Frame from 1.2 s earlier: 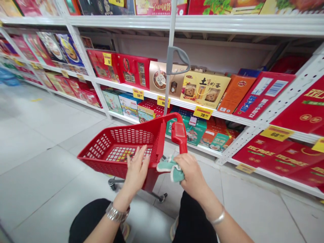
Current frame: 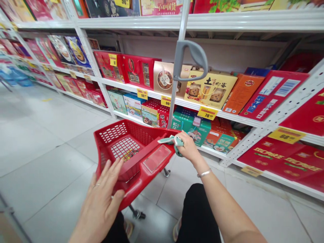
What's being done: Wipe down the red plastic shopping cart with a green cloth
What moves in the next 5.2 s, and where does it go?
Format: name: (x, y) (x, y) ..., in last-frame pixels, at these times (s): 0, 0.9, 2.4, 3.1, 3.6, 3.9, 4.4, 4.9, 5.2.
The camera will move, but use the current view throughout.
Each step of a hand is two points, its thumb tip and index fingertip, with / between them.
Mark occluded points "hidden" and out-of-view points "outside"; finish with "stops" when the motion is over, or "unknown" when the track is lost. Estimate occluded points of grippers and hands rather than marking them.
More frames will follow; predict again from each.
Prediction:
red plastic shopping cart: (133, 154) (136, 150) (153, 163) (142, 208) (133, 208) (130, 206) (126, 188) (114, 191) (119, 190)
green cloth: (175, 142) (170, 146) (168, 160) (151, 207) (115, 240) (121, 229) (184, 176) (113, 213) (141, 191)
left hand: (116, 186)/(120, 161) (117, 173)/(115, 153) (111, 167)/(119, 158) outside/(57, 210) outside (111, 207)/(115, 181) (119, 176)/(120, 172) (113, 175)/(119, 170) (118, 177)/(123, 173)
right hand: (174, 140)/(173, 144) (174, 141)/(175, 137) (172, 164)/(168, 158) (155, 215)/(152, 202) outside/(111, 227) (131, 228)/(114, 215) (187, 185)/(182, 175) (122, 211)/(106, 206) (145, 194)/(143, 193)

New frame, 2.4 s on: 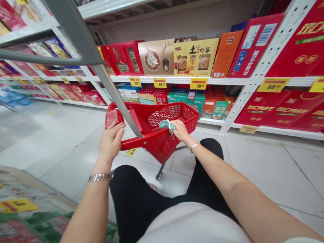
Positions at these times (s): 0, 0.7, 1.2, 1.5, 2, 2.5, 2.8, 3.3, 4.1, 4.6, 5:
red plastic shopping cart: (154, 128) (151, 153) (145, 154) (143, 152) (138, 148) (129, 149) (132, 149) (149, 151) (145, 146) (142, 141) (139, 141)
green cloth: (168, 126) (159, 155) (138, 172) (140, 168) (182, 135) (132, 162) (150, 149) (200, 155) (136, 164) (177, 149) (161, 150)
left hand: (122, 129)/(126, 126) (81, 168)/(93, 157) (56, 197)/(46, 181) (128, 148)/(127, 137) (130, 137)/(130, 139) (124, 136)/(129, 137) (129, 137)/(133, 138) (133, 140)/(136, 140) (135, 144)/(137, 141) (137, 145)/(137, 142) (133, 140)/(137, 136)
right hand: (172, 129)/(167, 125) (163, 159)/(159, 152) (143, 181)/(132, 165) (147, 168)/(132, 159) (186, 141)/(181, 135) (138, 161)/(126, 158) (154, 151)/(152, 150) (200, 161)/(196, 160) (138, 171)/(135, 167) (178, 154)/(174, 152) (163, 154)/(158, 150)

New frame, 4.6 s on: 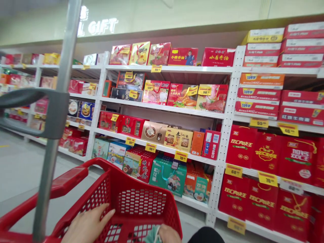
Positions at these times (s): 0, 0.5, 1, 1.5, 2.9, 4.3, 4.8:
red plastic shopping cart: (116, 209) (113, 208) (116, 223) (119, 215) (118, 219) (122, 221) (120, 221)
green cloth: (153, 236) (132, 234) (136, 231) (167, 222) (121, 233) outside outside
left hand: (111, 212)/(110, 210) (112, 202)/(114, 200) (117, 196)/(115, 202) (123, 192)/(122, 200) unknown
right hand: outside/(148, 242) outside/(128, 234) (139, 236)/(137, 235) (164, 227)/(161, 227) (123, 233)/(124, 231) outside outside

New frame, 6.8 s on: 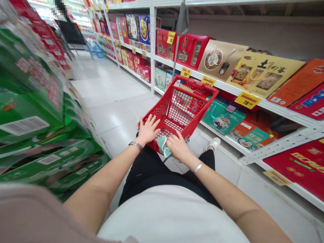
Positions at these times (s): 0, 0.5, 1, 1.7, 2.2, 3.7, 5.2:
red plastic shopping cart: (176, 115) (177, 118) (191, 123) (197, 130) (194, 127) (186, 129) (179, 123)
green cloth: (164, 146) (185, 132) (166, 137) (213, 140) (159, 134) (213, 152) (230, 113)
left hand: (159, 128)/(160, 120) (160, 129)/(158, 122) (161, 126)/(161, 122) (158, 122)/(159, 122) (156, 123)/(157, 123) (167, 120)/(169, 124) (186, 126)/(190, 132)
right hand: (169, 143)/(166, 144) (186, 132)/(185, 132) (171, 137)/(168, 134) (218, 141)/(217, 139) (164, 133)/(164, 132) (228, 152)/(217, 148) (235, 115)/(229, 106)

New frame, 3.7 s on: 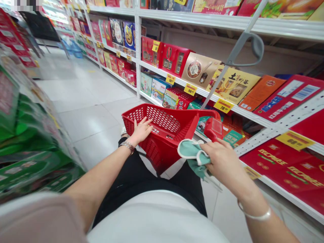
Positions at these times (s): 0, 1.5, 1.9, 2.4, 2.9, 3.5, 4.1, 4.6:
red plastic shopping cart: (170, 134) (163, 128) (162, 129) (165, 127) (166, 122) stops
green cloth: (194, 155) (208, 117) (190, 127) (194, 124) (205, 118) (180, 120) (180, 125) (177, 124)
left hand: (151, 126)/(155, 130) (169, 131)/(174, 137) (157, 131)/(163, 138) (158, 128)/(163, 136) (156, 121)/(160, 127) (165, 133)/(164, 133) (161, 133)/(161, 133) (161, 134)/(160, 133)
right hand: (207, 154)/(198, 151) (212, 119)/(207, 111) (192, 131)/(183, 126) (197, 123)/(190, 119) (207, 115)/(206, 116) (178, 120)/(180, 115) (185, 136)/(178, 121) (184, 134)/(172, 132)

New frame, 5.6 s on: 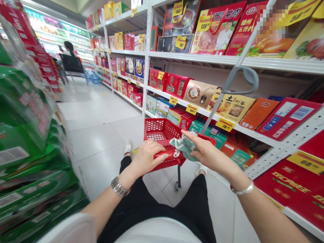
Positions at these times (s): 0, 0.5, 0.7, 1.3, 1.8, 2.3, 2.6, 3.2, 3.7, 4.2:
red plastic shopping cart: (170, 140) (169, 141) (169, 140) (169, 141) (168, 144) (165, 136) (164, 133) (167, 130) (167, 130) (171, 129)
green cloth: (185, 145) (176, 150) (175, 155) (177, 143) (195, 134) (176, 134) (179, 135) (186, 130) (167, 134) (188, 138)
left hand: (168, 155)/(166, 154) (166, 155)/(165, 154) (165, 155)/(164, 155) (164, 153)/(164, 153) (154, 144)/(157, 147) (164, 132)/(168, 127) (174, 127)/(177, 125) (167, 127)/(165, 134) (150, 118)/(147, 123) (156, 122)/(153, 125)
right hand: (191, 154)/(180, 136) (175, 157)/(174, 144) (181, 160)/(170, 153) (172, 150)/(174, 138) (194, 136)/(191, 133) (174, 139)/(173, 136) (178, 141)/(176, 136) (186, 132)/(185, 127) (167, 138)/(165, 133) (188, 141)/(186, 136)

